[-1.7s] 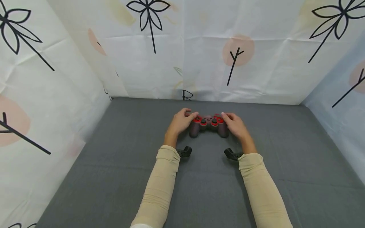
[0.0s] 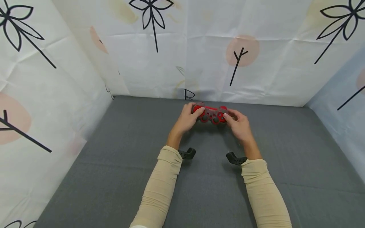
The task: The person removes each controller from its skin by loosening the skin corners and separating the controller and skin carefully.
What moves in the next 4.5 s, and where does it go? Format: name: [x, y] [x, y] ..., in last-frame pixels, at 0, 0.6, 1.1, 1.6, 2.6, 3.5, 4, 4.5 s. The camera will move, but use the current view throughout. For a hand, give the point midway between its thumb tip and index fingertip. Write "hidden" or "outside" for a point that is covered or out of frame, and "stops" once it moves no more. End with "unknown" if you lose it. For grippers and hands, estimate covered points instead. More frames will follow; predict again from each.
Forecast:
left hand: [200, 107] [206, 112] [204, 112] [204, 114] [203, 114] [206, 117] stops
right hand: [225, 112] [222, 113] [219, 111] [215, 118] [212, 120] [214, 123] [217, 124] [216, 118]

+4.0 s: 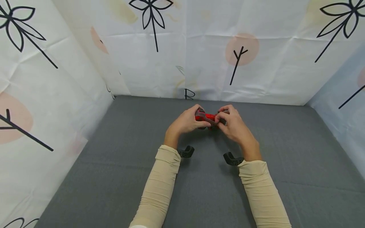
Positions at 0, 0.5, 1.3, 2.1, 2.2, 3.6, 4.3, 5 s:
right hand: [217, 123] [216, 117] [220, 112] [226, 112] [226, 112] [228, 112] [224, 114] [224, 115]

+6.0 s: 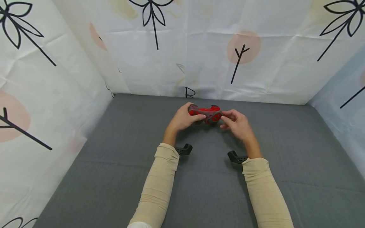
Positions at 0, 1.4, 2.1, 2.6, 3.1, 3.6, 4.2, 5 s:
red game controller: [205, 113] [224, 118] [231, 122] [229, 121] [230, 124] [231, 122] [225, 121] [226, 119]
dark translucent controller skin: [207, 116] [224, 119] [231, 124] [229, 123] [230, 125] [231, 124] [225, 122] [226, 121]
left hand: [201, 113] [216, 112] [223, 121] [219, 122] [221, 121] [222, 115] [219, 115] [213, 102]
right hand: [221, 116] [234, 109] [240, 111] [237, 111] [243, 117] [244, 114] [232, 114] [231, 113]

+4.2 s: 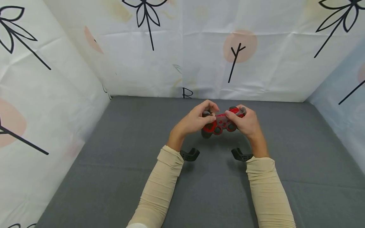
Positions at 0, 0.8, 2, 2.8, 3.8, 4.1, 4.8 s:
red game controller: [222, 120] [223, 119] [226, 119] [230, 115] [237, 110] [236, 110] [226, 112]
dark translucent controller skin: [222, 122] [223, 120] [226, 121] [230, 116] [236, 113] [234, 113] [225, 115]
left hand: [216, 115] [210, 102] [209, 107] [212, 103] [215, 111] [214, 113] [215, 109]
right hand: [229, 114] [228, 113] [231, 113] [239, 108] [250, 104] [248, 105] [237, 108]

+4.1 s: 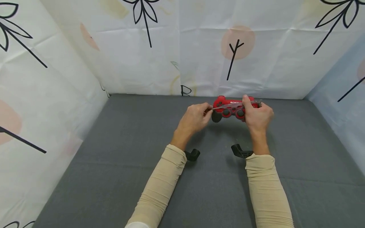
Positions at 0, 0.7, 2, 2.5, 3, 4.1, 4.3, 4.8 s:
red game controller: [234, 108] [224, 110] [216, 105] [217, 104] [215, 104] [206, 99] [208, 101] [207, 105]
dark translucent controller skin: [233, 111] [224, 113] [216, 108] [218, 108] [216, 107] [208, 104] [210, 107] [208, 110]
left hand: [212, 111] [213, 107] [210, 104] [211, 103] [208, 102] [201, 98] [203, 99] [203, 103]
right hand: [247, 103] [235, 106] [234, 92] [241, 94] [238, 94] [228, 99] [227, 101] [219, 108]

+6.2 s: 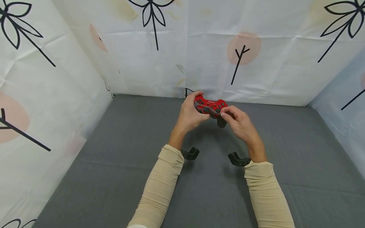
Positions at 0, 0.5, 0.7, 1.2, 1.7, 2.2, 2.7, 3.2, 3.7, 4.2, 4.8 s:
red game controller: [210, 107] [210, 103] [212, 104] [214, 104] [220, 108] [226, 107] [227, 107] [224, 110] [226, 109] [226, 108] [230, 104]
dark translucent controller skin: [210, 112] [211, 110] [211, 111] [214, 110] [220, 113] [225, 114] [226, 114] [224, 116] [225, 116] [225, 116] [228, 112]
left hand: [206, 104] [207, 101] [208, 101] [209, 102] [216, 105] [216, 106] [215, 111] [214, 111] [217, 114] [216, 114] [217, 103]
right hand: [221, 114] [223, 114] [224, 113] [236, 104] [230, 102] [237, 100] [238, 101] [233, 102] [235, 101] [237, 100] [243, 96]

